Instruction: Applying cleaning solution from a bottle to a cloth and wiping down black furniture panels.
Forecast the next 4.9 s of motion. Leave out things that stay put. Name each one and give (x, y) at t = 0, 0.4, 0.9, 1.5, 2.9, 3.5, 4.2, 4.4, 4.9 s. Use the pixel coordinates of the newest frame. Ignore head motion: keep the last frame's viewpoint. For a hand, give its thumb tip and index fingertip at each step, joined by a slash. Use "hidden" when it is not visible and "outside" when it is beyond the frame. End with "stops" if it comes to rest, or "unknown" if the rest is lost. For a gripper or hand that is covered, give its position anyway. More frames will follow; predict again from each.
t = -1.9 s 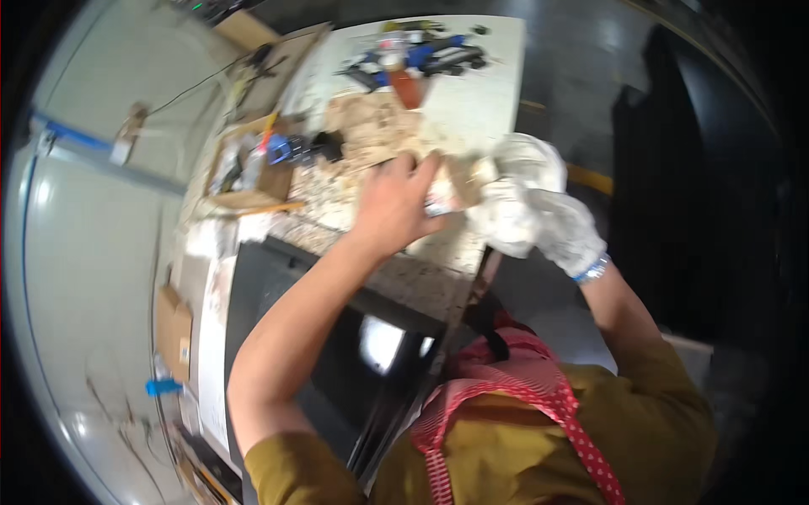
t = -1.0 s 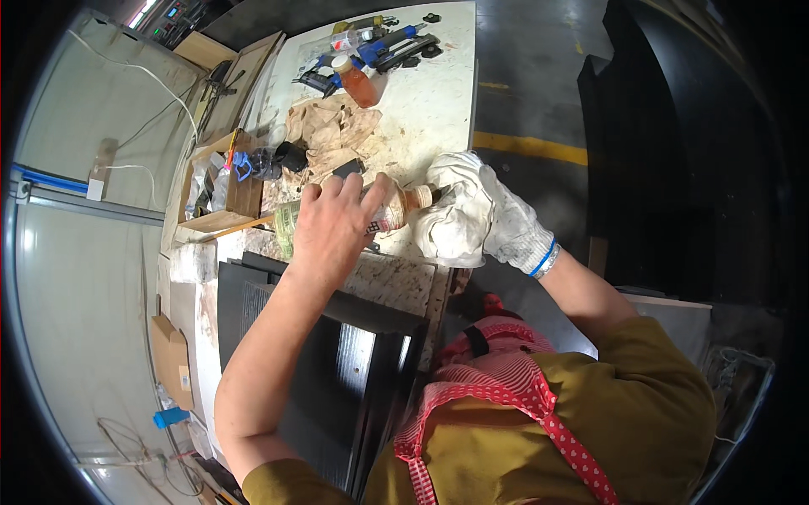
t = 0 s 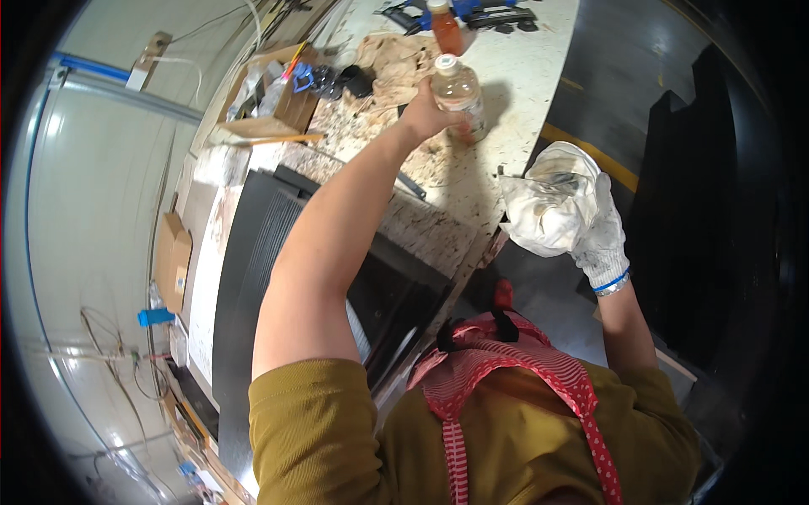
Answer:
clear plastic bottle with white cap: (459, 100) (436, 117) stops
white wiping cloth: (550, 202) (547, 201) (397, 233) (348, 300) (294, 419) (324, 348) (298, 395) (288, 412) (276, 463)
left hand: (467, 117)/(427, 76) (263, 247)/(230, 211) (245, 300)/(243, 300) (247, 297)/(245, 295) (245, 297)/(243, 292) (248, 295)/(244, 285) (252, 295)/(249, 293) (245, 311)/(235, 291) (227, 382)/(224, 370)
right hand: (606, 176)/(567, 166) (604, 172)/(558, 151) (371, 269)/(379, 244) (356, 318)/(360, 303) (306, 420)/(312, 406) (330, 373)/(332, 361) (299, 415)/(310, 403) (308, 437)/(307, 426) (295, 466)/(289, 460)

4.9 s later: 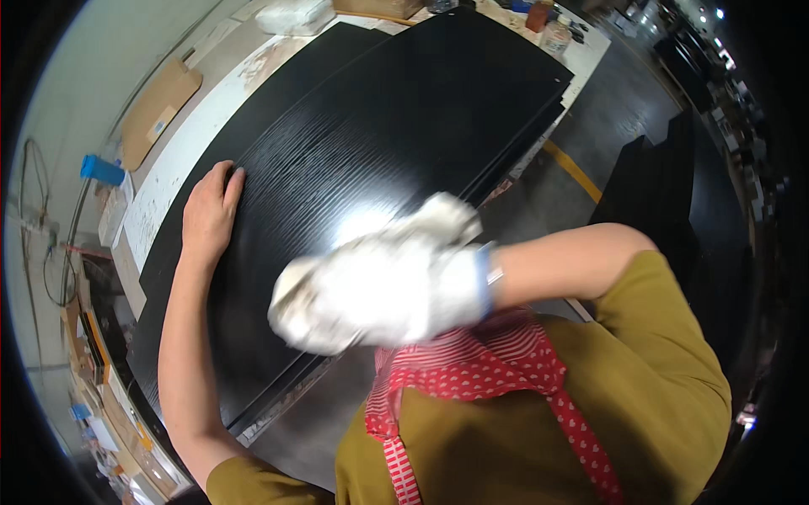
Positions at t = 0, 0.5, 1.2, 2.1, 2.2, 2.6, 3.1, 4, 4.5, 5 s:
white wiping cloth: (311, 303) (248, 391) (290, 357) (191, 438) (203, 436) (190, 432) (281, 292) (187, 451) (120, 406) (187, 449)
left hand: (236, 174)/(228, 168) (182, 247)/(176, 242) (157, 318)/(141, 303) (151, 306)/(143, 294) (151, 316)/(143, 296) (148, 320)/(141, 301) (143, 318)/(137, 302) (159, 318)/(151, 288) (254, 389)/(213, 353) (273, 371)/(226, 338)
right hand: (361, 304)/(348, 293) (289, 399)/(278, 389) (304, 376)/(312, 371) (213, 455)/(206, 447) (217, 450)/(218, 442) (201, 457)/(196, 450) (291, 340)/(296, 337) (203, 460)/(196, 458) (139, 408)/(127, 406) (193, 454)/(202, 444)

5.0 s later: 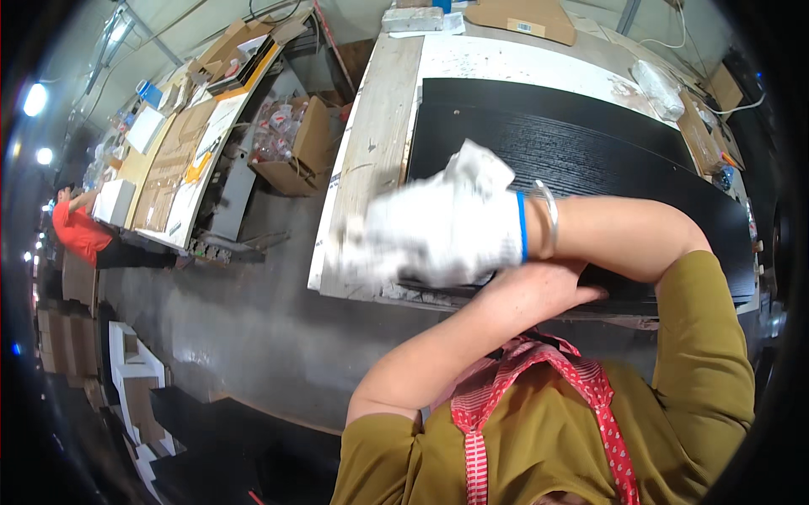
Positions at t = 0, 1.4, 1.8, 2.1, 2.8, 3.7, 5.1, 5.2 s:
white wiping cloth: (367, 240) (627, 124) (697, 165) (656, 165) (725, 183) (757, 252) (749, 329) (765, 314)
left hand: (583, 282)/(583, 222) (591, 285)/(595, 225) (568, 287)/(581, 223) (631, 168)/(628, 142) (624, 151)/(603, 149) (723, 204)/(725, 177) (727, 206)/(715, 185) (724, 204)/(712, 184)
right hand: (377, 254)/(396, 257) (623, 126)/(610, 115) (699, 194)/(684, 156) (661, 185)/(652, 175) (721, 182)/(718, 179) (755, 256)/(747, 255) (751, 322)/(749, 325) (758, 315)/(756, 310)

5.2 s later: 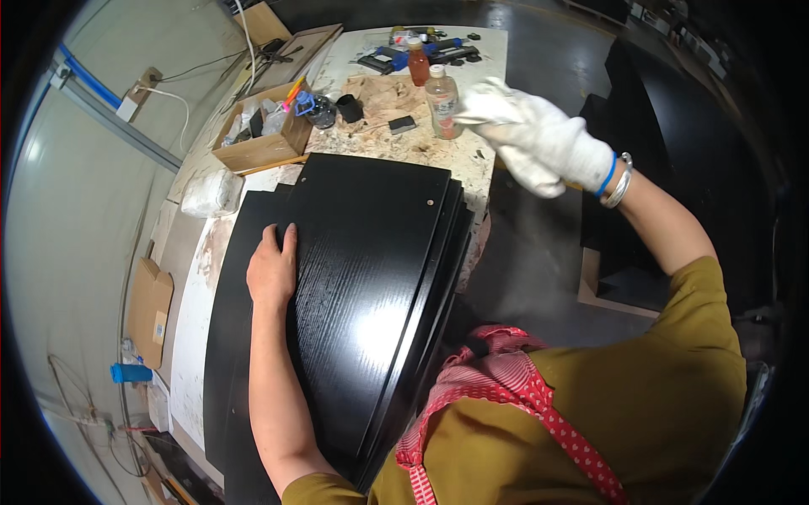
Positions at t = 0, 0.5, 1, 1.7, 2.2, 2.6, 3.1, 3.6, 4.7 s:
white wiping cloth: (496, 120) (387, 242) (445, 138) (406, 163) (427, 269) (505, 211) (455, 181) (412, 158) (210, 452)
left hand: (291, 229)/(272, 230) (291, 227)/(272, 228) (291, 228)/(272, 229) (291, 225)/(272, 226) (294, 232)/(279, 218) (434, 220)/(427, 185) (440, 227)/(418, 221) (257, 490)/(238, 487) outside
right hand: (489, 157)/(481, 146) (405, 228)/(390, 219) (436, 160)/(429, 159) (404, 203)/(393, 199) (438, 268)/(445, 250) (510, 196)/(495, 175) unknown

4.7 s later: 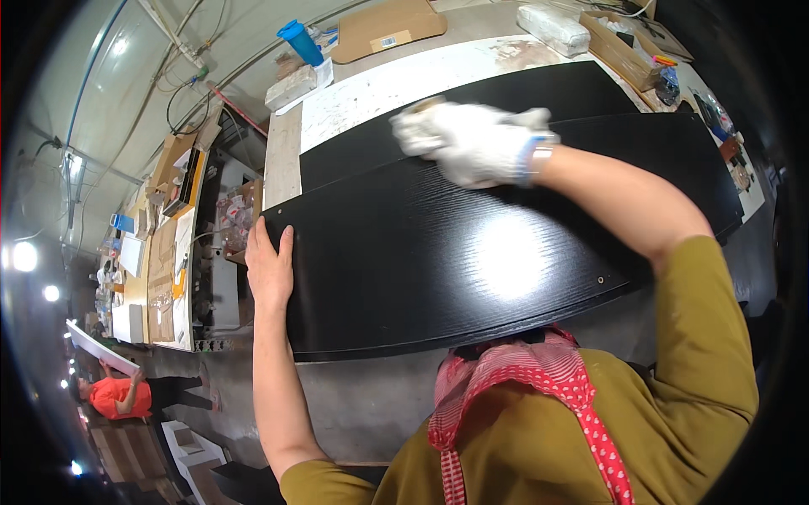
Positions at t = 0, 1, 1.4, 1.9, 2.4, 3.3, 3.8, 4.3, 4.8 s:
white wiping cloth: (425, 129) (540, 108) (546, 103) (410, 307) (467, 313) (589, 195) (582, 207) (713, 186) (735, 186)
black wood-grain furniture panel: (493, 234) (493, 234) (493, 234) (493, 234) (493, 234) (490, 224) (547, 245) (545, 196) (540, 134)
left hand: (286, 229)/(258, 218) (404, 155)/(399, 170) (313, 205)/(302, 184) (304, 209)/(300, 184) (310, 216)/(303, 193) (381, 342)/(385, 324) (401, 287)/(407, 275) (552, 127)/(513, 127) (624, 72)/(576, 42)
right hand: (439, 166)/(438, 150) (549, 130)/(541, 97) (539, 113)/(534, 93) (425, 335)/(409, 322) (493, 309)/(470, 295) (583, 214)/(587, 183) (592, 240)/(594, 205) (717, 200)/(716, 180) (739, 183)/(746, 164)

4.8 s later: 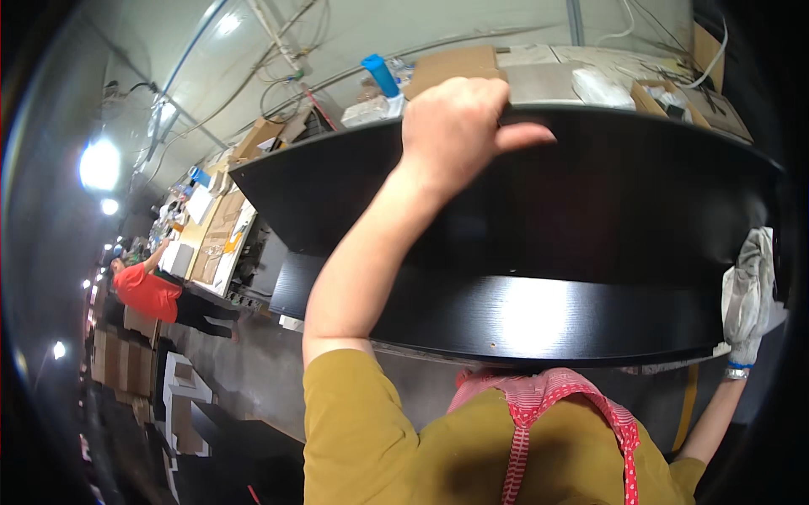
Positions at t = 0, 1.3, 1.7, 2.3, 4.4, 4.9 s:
white wiping cloth: (746, 280) (727, 207) (748, 226) (731, 205) (738, 247) (718, 272)
black wood-grain furniture panel: (531, 196) (611, 283) stops
left hand: (544, 141)/(486, 119) (591, 249)/(599, 201) (612, 217)/(599, 189) (601, 217)/(593, 193) (603, 205)/(586, 189) (604, 201)/(589, 187)
right hand: (751, 277)/(764, 254) (733, 264)/(726, 252) (743, 227)/(742, 234) (733, 207)/(728, 202) (726, 274)/(719, 269) (710, 294)/(707, 284)

